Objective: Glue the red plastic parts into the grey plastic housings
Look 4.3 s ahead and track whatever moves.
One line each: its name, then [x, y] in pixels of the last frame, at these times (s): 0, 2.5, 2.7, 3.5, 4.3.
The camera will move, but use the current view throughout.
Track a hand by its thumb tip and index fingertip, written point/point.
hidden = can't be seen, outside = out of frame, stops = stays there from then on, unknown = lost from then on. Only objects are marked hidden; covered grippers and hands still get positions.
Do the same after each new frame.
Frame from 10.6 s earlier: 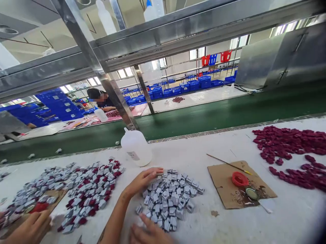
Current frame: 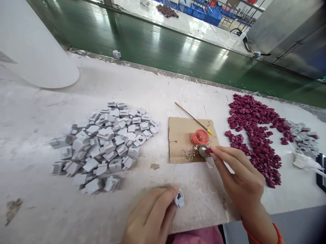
grey plastic housing: [179, 199] [180, 84] stops
red plastic part: [208, 151] [185, 83] stops
grey plastic housing: hidden hidden [146, 169] [184, 211] [180, 202]
red plastic part: hidden hidden [238, 174] [206, 151] [191, 202]
left hand: [170, 201]/[180, 191] [142, 143]/[144, 143] [155, 170]/[165, 161] [179, 216]/[184, 204] [181, 208]/[179, 204]

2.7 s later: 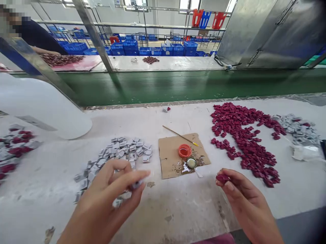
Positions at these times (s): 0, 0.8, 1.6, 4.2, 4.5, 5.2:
grey plastic housing: [135, 184] [178, 222] [175, 214] [153, 119] stops
red plastic part: [222, 178] [197, 162] [185, 212] [156, 120] stops
red plastic part: hidden hidden hidden [195, 162] [192, 162] [190, 184]
left hand: [139, 183]/[146, 175] [172, 226]/[178, 216] [176, 220]/[172, 216] unknown
right hand: [226, 182]/[223, 173] [200, 165]/[188, 160] [188, 214]/[182, 210] [199, 165]/[193, 160] [198, 165]/[190, 162] [195, 187]/[188, 182]

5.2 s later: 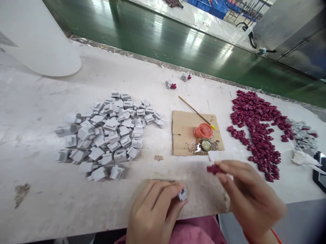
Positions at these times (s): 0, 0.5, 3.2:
grey plastic housing: [182, 194] [179, 196] [190, 90]
red plastic part: [213, 169] [182, 193] [197, 89]
left hand: [178, 195]/[182, 190] [177, 195]/[181, 193] [194, 97]/[188, 94]
right hand: [216, 172]/[216, 167] [191, 197]/[185, 198] [259, 141]/[252, 129]

